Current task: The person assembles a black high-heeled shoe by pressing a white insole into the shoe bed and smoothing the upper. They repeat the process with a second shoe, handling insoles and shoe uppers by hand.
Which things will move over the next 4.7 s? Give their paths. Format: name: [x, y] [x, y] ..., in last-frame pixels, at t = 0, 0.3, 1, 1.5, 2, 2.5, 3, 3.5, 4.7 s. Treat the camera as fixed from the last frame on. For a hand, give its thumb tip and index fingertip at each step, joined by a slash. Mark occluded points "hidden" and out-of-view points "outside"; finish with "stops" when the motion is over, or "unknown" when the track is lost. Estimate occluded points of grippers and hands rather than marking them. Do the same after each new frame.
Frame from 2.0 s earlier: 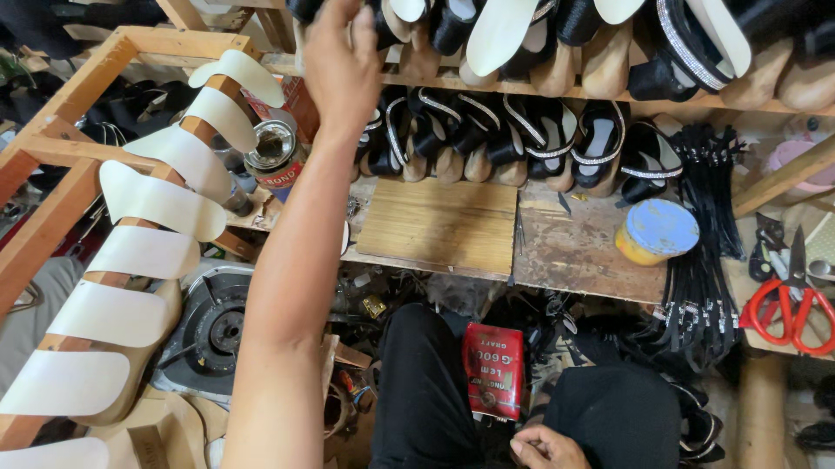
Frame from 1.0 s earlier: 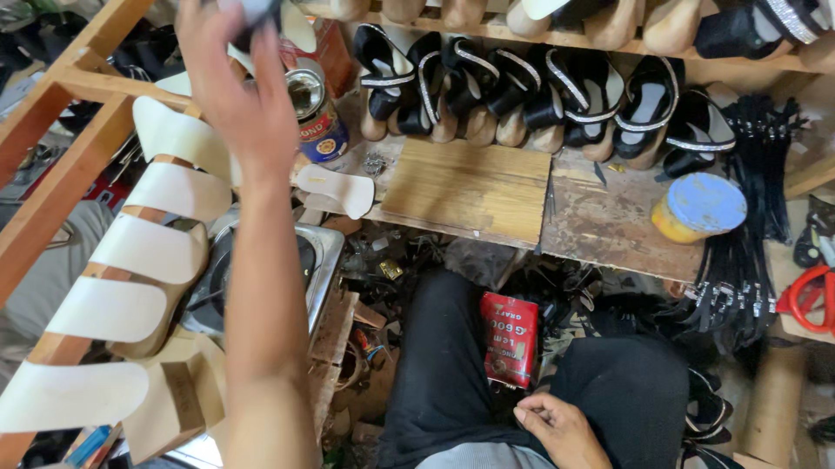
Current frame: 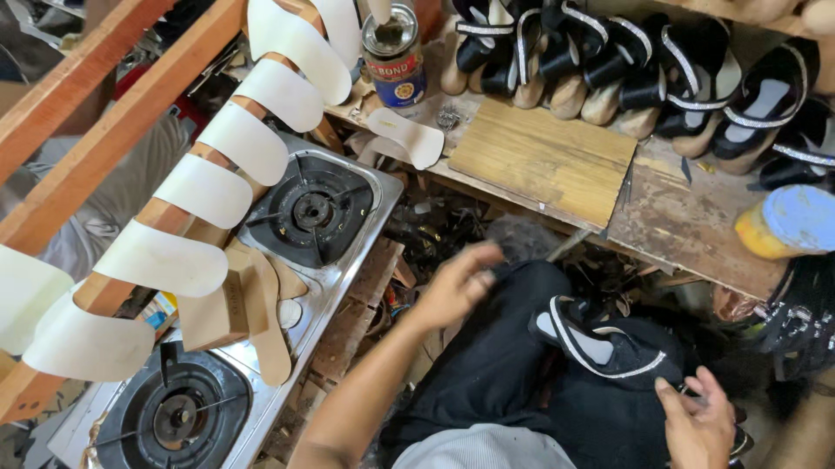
white insole: [300, 50] [300, 50] [300, 50] [300, 50] [300, 50] [300, 50] [312, 53] [376, 112] [625, 358]
left hand: [495, 276]/[503, 244] [395, 139]/[364, 92] [397, 140]/[356, 90] [387, 134]/[362, 88] [307, 108]/[276, 65] [279, 121]/[270, 98] [280, 97]/[270, 78] [277, 99]/[270, 71] [584, 325]/[597, 322]
right hand: [655, 368]/[704, 353] [670, 364]/[708, 348] [662, 378]/[678, 360] [427, 152]/[415, 118] [376, 98]/[350, 62] [441, 117]/[434, 90] [312, 84]/[321, 56] [377, 115]/[354, 99] [627, 391]/[648, 366]

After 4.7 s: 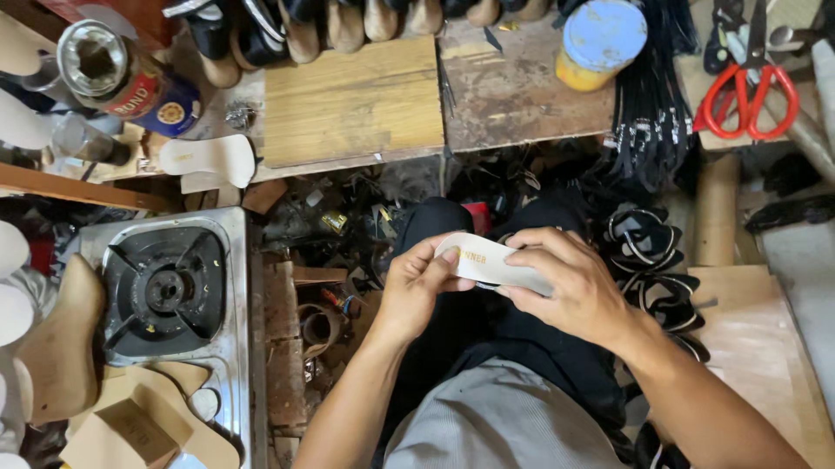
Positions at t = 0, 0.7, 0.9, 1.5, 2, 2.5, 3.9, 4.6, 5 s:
black high-heeled shoe with rhinestone strap: [488, 281] [485, 269] [479, 270] stops
white insole: [493, 262] [494, 254] [482, 261] [469, 264] [466, 265] [465, 268] [477, 269] stops
left hand: [453, 250]/[465, 237] [447, 297]/[439, 250] [443, 296]/[441, 249] [429, 285]/[439, 255] [426, 273]/[440, 255] [435, 271]/[442, 254] [444, 282]/[447, 261] stops
right hand: [509, 291]/[511, 260] [529, 265]/[529, 257] [511, 272]/[510, 263] [499, 274]/[497, 266] [496, 276]/[494, 267] [494, 278]/[493, 271] [503, 270]/[497, 261] [501, 258]/[499, 253] [497, 254]/[497, 253]

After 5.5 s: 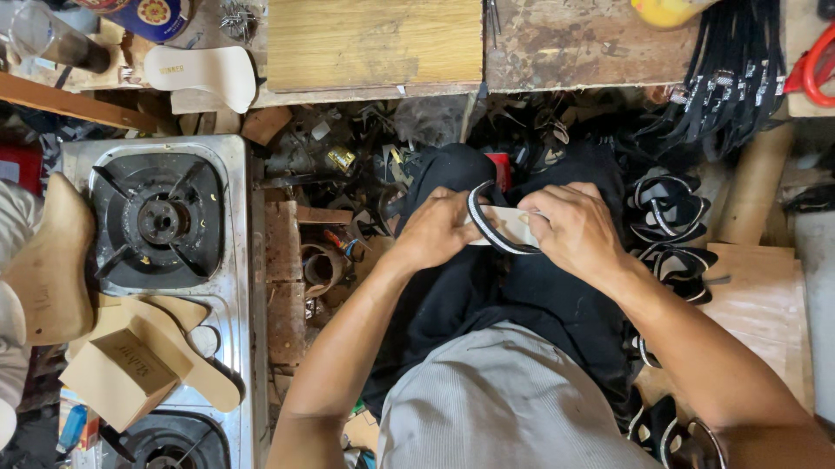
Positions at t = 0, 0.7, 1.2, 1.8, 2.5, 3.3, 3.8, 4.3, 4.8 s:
black high-heeled shoe with rhinestone strap: [502, 228] [502, 231] [502, 234] [491, 235] [490, 236] [537, 231] [554, 240] [554, 257] [555, 253]
white insole: [505, 225] [504, 229] [506, 234] [488, 232] [487, 236] [531, 235] [553, 266] [557, 283] [558, 314]
left hand: [482, 232]/[480, 209] [485, 220]/[486, 213] [468, 235]/[478, 213] [465, 240]/[474, 214] [463, 239]/[471, 218] [499, 245]/[490, 230] [525, 311]/[530, 273] [506, 281]/[533, 279] [545, 313]/[530, 272]
right hand: [526, 219]/[528, 213] [531, 218]/[532, 214] [530, 227]/[529, 214] [493, 233]/[495, 218] [493, 225]/[497, 221] [587, 224]/[596, 214] [578, 250]/[596, 227] [572, 263]/[582, 240] [596, 306]/[608, 300]

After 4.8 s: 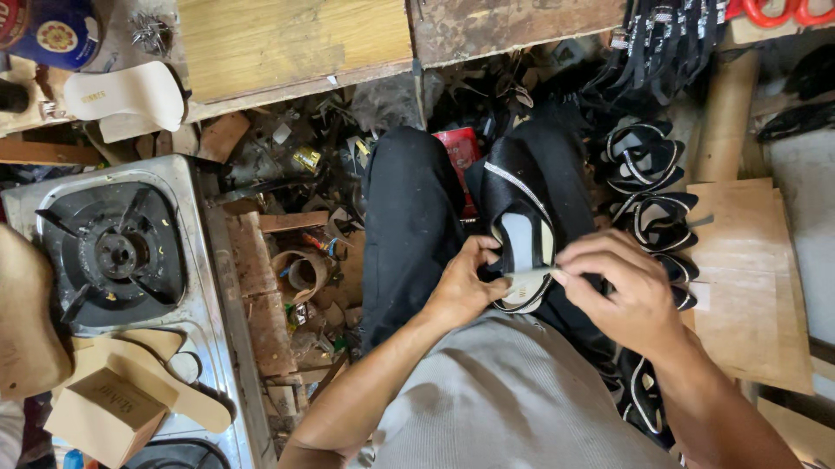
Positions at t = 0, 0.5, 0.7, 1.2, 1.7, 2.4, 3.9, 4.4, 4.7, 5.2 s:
black high-heeled shoe with rhinestone strap: [519, 221] [521, 220] [522, 222] [525, 223] [520, 219] [524, 219] [498, 230] [504, 239] stops
white insole: [527, 283] [526, 248] [525, 255] [534, 256] [528, 244] [530, 252] [504, 264] [510, 273] [510, 278] [509, 283]
left hand: [517, 283]/[499, 245] [521, 278]/[495, 232] [522, 281]/[500, 242] [529, 272]/[522, 253] [528, 265]/[525, 249] [524, 260]/[513, 253] [502, 248]/[488, 229] [504, 257]/[486, 234] [500, 257]/[487, 233] [496, 250]/[487, 236]
right hand: [559, 269]/[568, 262] [553, 227]/[565, 218] [552, 230]/[561, 219] [575, 252]/[577, 236] [536, 280]/[540, 263] [542, 266]/[539, 265] [519, 276]/[515, 259] [530, 267]/[525, 233] [520, 254]/[526, 238] [518, 251]/[530, 231]

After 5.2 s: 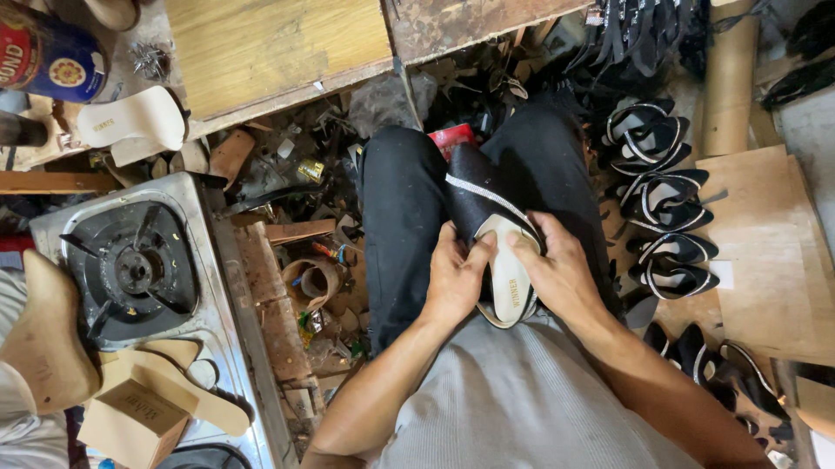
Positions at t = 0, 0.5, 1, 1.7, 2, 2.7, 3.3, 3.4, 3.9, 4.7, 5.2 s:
black high-heeled shoe with rhinestone strap: [494, 231] [493, 230] [494, 229] [466, 237] [450, 233] [457, 227] [450, 223] [458, 221] [470, 225] [476, 235] [447, 224]
white insole: [508, 268] [504, 266] [503, 266] [482, 272] [459, 260] [470, 262] [465, 258] [474, 264] [484, 273] [489, 273] [462, 247]
left hand: [491, 237]/[482, 224] [482, 227]/[477, 227] [477, 227]/[473, 226] [407, 184]/[480, 184] [391, 175]/[466, 179] [405, 181]/[467, 178] [394, 165]/[477, 168] [399, 165]/[480, 166] [418, 182]/[464, 168] [422, 191]/[463, 178] [391, 169]/[446, 162]
right hand: [513, 235]/[524, 216] [514, 228]/[524, 218] [515, 223]/[522, 218] [485, 234]/[493, 217] [453, 294]/[457, 239] [447, 291]/[454, 229] [476, 241]/[496, 180] [468, 225]/[504, 152] [479, 220]/[482, 163] [495, 222]/[483, 176] [477, 247]/[477, 198]

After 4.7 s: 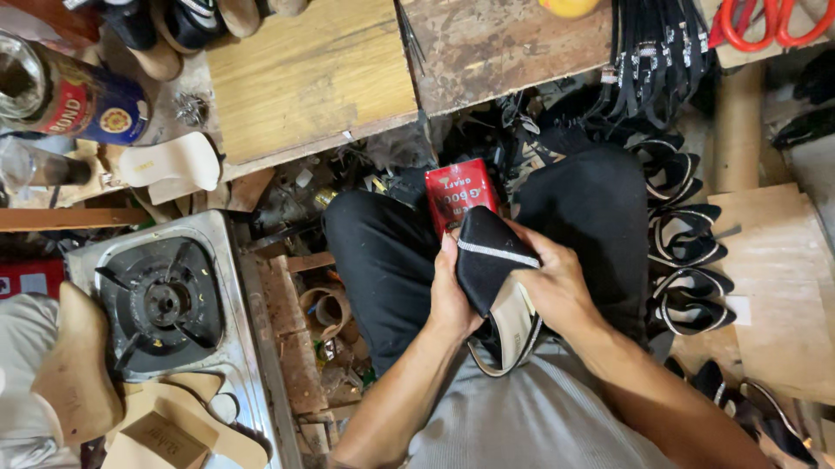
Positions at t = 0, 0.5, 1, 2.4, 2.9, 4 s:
black high-heeled shoe with rhinestone strap: [497, 280] [468, 267] [473, 276] [474, 265] [456, 246] [437, 238]
white insole: [510, 318] [483, 291] [485, 310] [488, 331] [480, 282] [467, 264]
left hand: [445, 237]/[484, 225] [414, 214]/[467, 207] [424, 228]/[477, 224] [424, 216]/[473, 211] [391, 199]/[463, 187] [351, 199]/[433, 173]
right hand: [515, 268]/[504, 223] [501, 296]/[501, 249] [470, 335]/[486, 271] [470, 311]/[469, 274] [485, 264]/[495, 207] [489, 258]/[475, 261]

